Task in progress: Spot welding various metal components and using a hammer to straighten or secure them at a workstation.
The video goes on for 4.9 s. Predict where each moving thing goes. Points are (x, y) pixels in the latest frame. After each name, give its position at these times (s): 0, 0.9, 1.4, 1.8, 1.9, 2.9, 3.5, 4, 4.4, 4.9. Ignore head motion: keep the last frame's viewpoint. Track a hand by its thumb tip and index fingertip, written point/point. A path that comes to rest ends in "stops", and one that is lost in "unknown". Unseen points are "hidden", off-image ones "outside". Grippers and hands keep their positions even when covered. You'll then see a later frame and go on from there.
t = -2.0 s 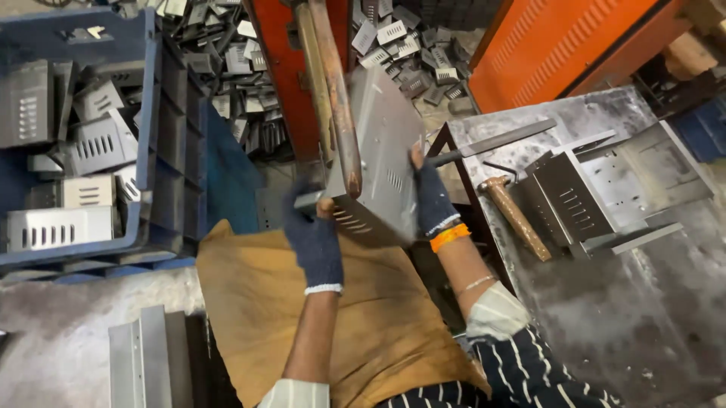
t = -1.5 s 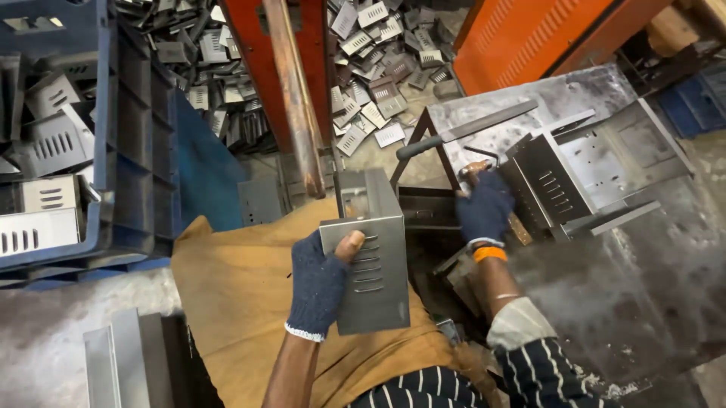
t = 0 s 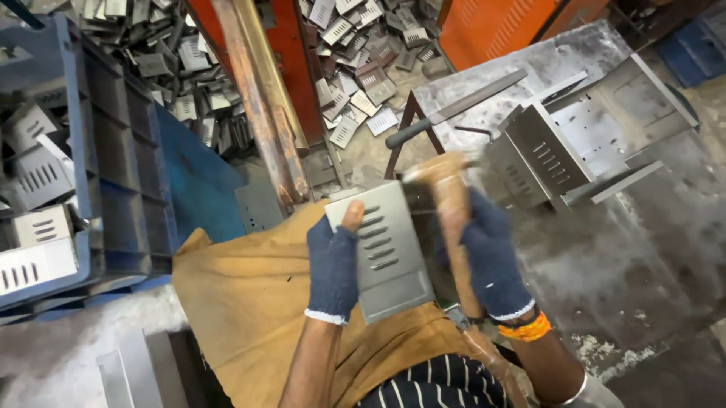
bent sheet-metal chassis with louvered end: (380, 249) (328, 294) (214, 205) (161, 180) (155, 176) (239, 181) (271, 286) (78, 264) (39, 218) (47, 212)
wooden-handled hammer: (456, 232) (486, 175) stops
left hand: (348, 205)/(361, 213) (331, 255)/(340, 260) (286, 214)/(242, 156) (287, 209)/(245, 142) (286, 210)/(247, 142) (257, 191)/(257, 147) (249, 278)/(254, 279) (247, 189)/(234, 213) (241, 172)/(221, 182) (242, 179)/(229, 175)
right hand: (449, 212)/(437, 202) (391, 193)/(381, 183) (312, 147)/(347, 165) (304, 141)/(343, 160) (302, 139)/(341, 158) (295, 141)/(332, 155) (383, 213)/(374, 213) (339, 212)/(331, 165) (287, 213)/(295, 135) (289, 214)/(292, 144)

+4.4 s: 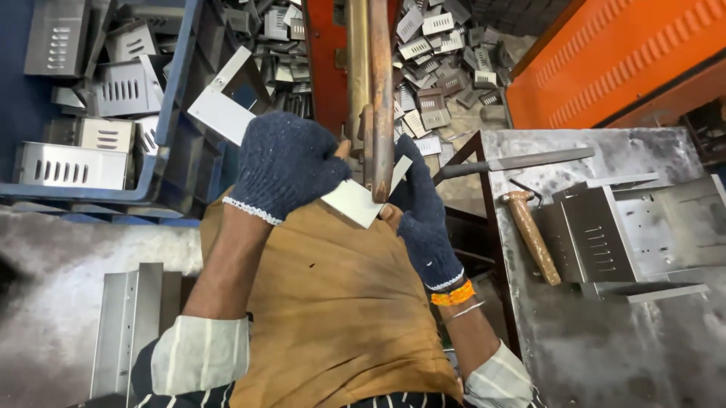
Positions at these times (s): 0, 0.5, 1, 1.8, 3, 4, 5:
bent sheet-metal chassis with louvered end: (297, 147) (295, 141) (311, 137) (387, 263) outside (633, 227) (633, 227)
perforated sheet-metal chassis: (142, 329) (142, 329) (142, 329) (142, 329) hidden (112, 338) (300, 235)
left hand: (348, 157)/(323, 160) (343, 163)/(330, 156) (354, 160)/(337, 156) (419, 250)/(401, 260) (491, 270)/(510, 252) (129, 346)/(83, 348) (177, 111)/(168, 112)
right hand: (377, 208)/(405, 141) (373, 210)/(395, 147) (400, 181)/(407, 137) (477, 227)/(437, 215) (596, 240)/(592, 248) (224, 338)/(220, 319) (330, 267)/(341, 243)

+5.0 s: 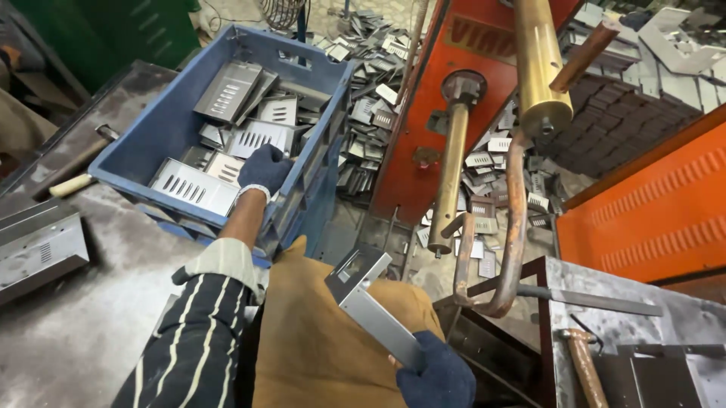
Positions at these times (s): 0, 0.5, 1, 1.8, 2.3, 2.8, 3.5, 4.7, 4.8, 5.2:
perforated sheet-metal chassis: (380, 317) (376, 313) (635, 315) (540, 334) (541, 332) (566, 318) (567, 274) (561, 251) stops
small louvered metal plate: (256, 139) (220, 117) (292, 280) (421, 335) (429, 326) (454, 311) (458, 263) (457, 240) stops
left hand: (292, 160)/(282, 158) (190, 124)/(169, 121) (285, 245)/(300, 260) (393, 297)/(422, 298) (416, 278)/(438, 288) (484, 369)/(433, 267) (486, 310)/(447, 223) (482, 285)/(434, 207) (480, 286)/(434, 206) (467, 286)/(435, 210)
right hand: (394, 358)/(411, 335) (386, 361)/(412, 340) outside (507, 373)/(514, 341) (507, 380)/(519, 345) (528, 359)/(530, 325) (530, 309)/(526, 284) (523, 283)/(526, 263) (520, 285)/(522, 265) (518, 292)/(528, 262)

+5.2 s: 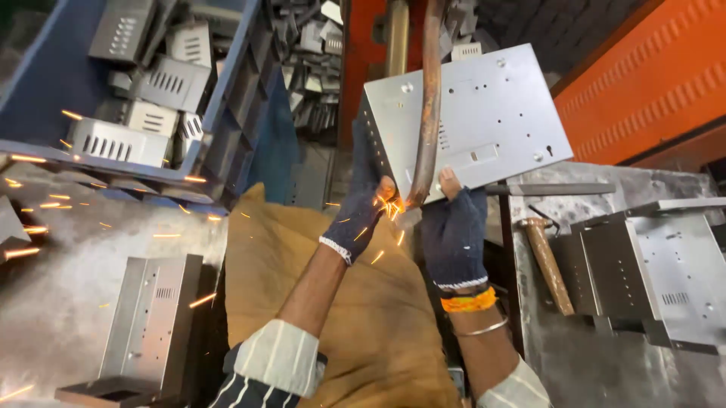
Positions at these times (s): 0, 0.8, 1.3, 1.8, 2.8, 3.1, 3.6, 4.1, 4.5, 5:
perforated sheet-metal chassis: (465, 125) (442, 171) (467, 141) (472, 136) (461, 132) (451, 127) (418, 129) (384, 127) (438, 189) (437, 269)
small louvered metal plate: (377, 142) (409, 246) (435, 222) (444, 221) hidden hidden hidden (365, 215) (394, 229) (429, 294)
left hand: (392, 181)/(363, 117) (361, 214)/(371, 180) (388, 188)/(402, 182) (391, 198)/(406, 184) (432, 218)/(407, 166) (390, 217)/(381, 163) (354, 221)/(350, 197) (320, 207)/(315, 179) (389, 216)/(378, 221) (433, 264)/(430, 263)
right hand: (443, 177)/(454, 149) (487, 194)/(466, 177) (498, 171)/(495, 145) (502, 168)/(497, 140) (506, 145)/(488, 130) (493, 146)/(481, 120) (459, 155)/(450, 122) (432, 148)/(427, 126) (482, 195)/(452, 193) (524, 247)/(549, 231)

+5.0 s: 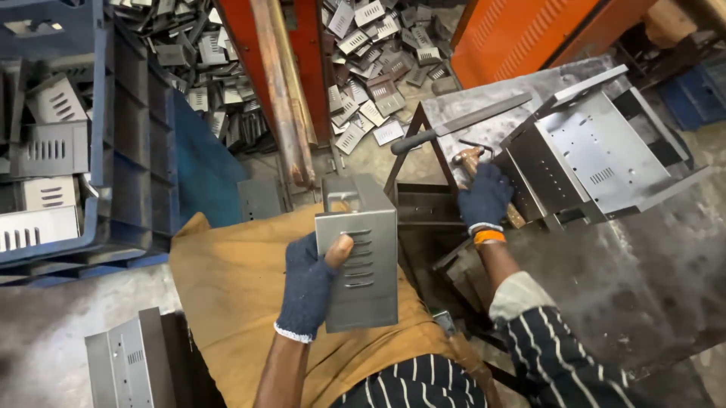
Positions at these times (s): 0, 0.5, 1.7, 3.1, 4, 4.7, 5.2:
wooden-handled hammer: (493, 190) (468, 220) (471, 276) (489, 194) stops
perforated sheet-metal chassis: (358, 244) (363, 249) (372, 197) (370, 242) (375, 127) (375, 133) (364, 132)
small louvered metal plate: (358, 270) (364, 253) (371, 194) (364, 254) (295, 176) (295, 182) (288, 176)
left hand: (349, 241)/(354, 240) (349, 216)/(359, 220) (378, 200)/(373, 183) (329, 253)/(347, 253) (314, 189)/(277, 120) (312, 196)/(285, 136) (276, 164)/(275, 114)
right hand: (459, 186)/(475, 164) (436, 207)/(452, 179) (451, 240)/(442, 229) (408, 181)/(391, 173) (331, 130)/(363, 148) (329, 141)/(358, 159) (316, 133)/(343, 149)

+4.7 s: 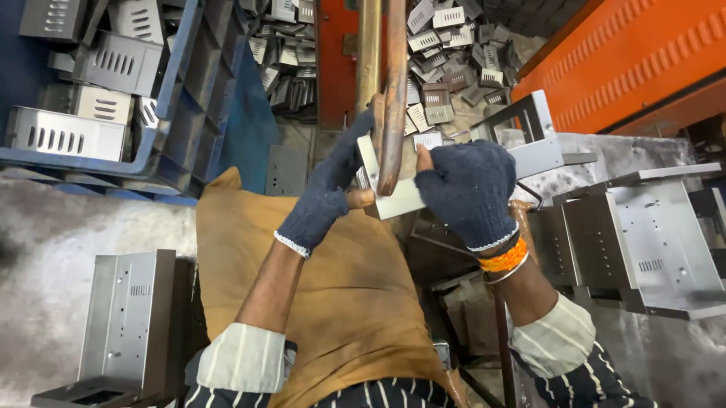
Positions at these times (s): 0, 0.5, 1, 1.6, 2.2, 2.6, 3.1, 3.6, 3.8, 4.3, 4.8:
perforated sheet-metal chassis: (465, 159) (452, 153) (376, 247) (302, 122) (304, 118) (313, 112) (318, 141) (418, 273) (575, 296) outside outside
small louvered metal plate: (365, 181) (359, 172) (376, 247) hidden hidden hidden hidden hidden hidden (674, 214) (687, 215)
left hand: (377, 200)/(365, 129) (350, 156)/(360, 103) (301, 218)/(309, 227) (364, 139)/(333, 144) (354, 151)/(342, 142) (362, 145)/(344, 137) (376, 163)/(350, 165) (513, 283)/(478, 294) (646, 381)/(651, 346) (602, 327)/(627, 311) (552, 297)/(571, 287)
right hand: (419, 153)/(441, 180) (409, 141)/(429, 165) (452, 230)/(439, 240) (382, 189)/(412, 120) (380, 192)/(405, 134) (410, 170)/(419, 124) (423, 185)/(430, 129) (535, 254)/(511, 222) outside/(701, 302) (667, 224)/(710, 223) (663, 224)/(690, 221)

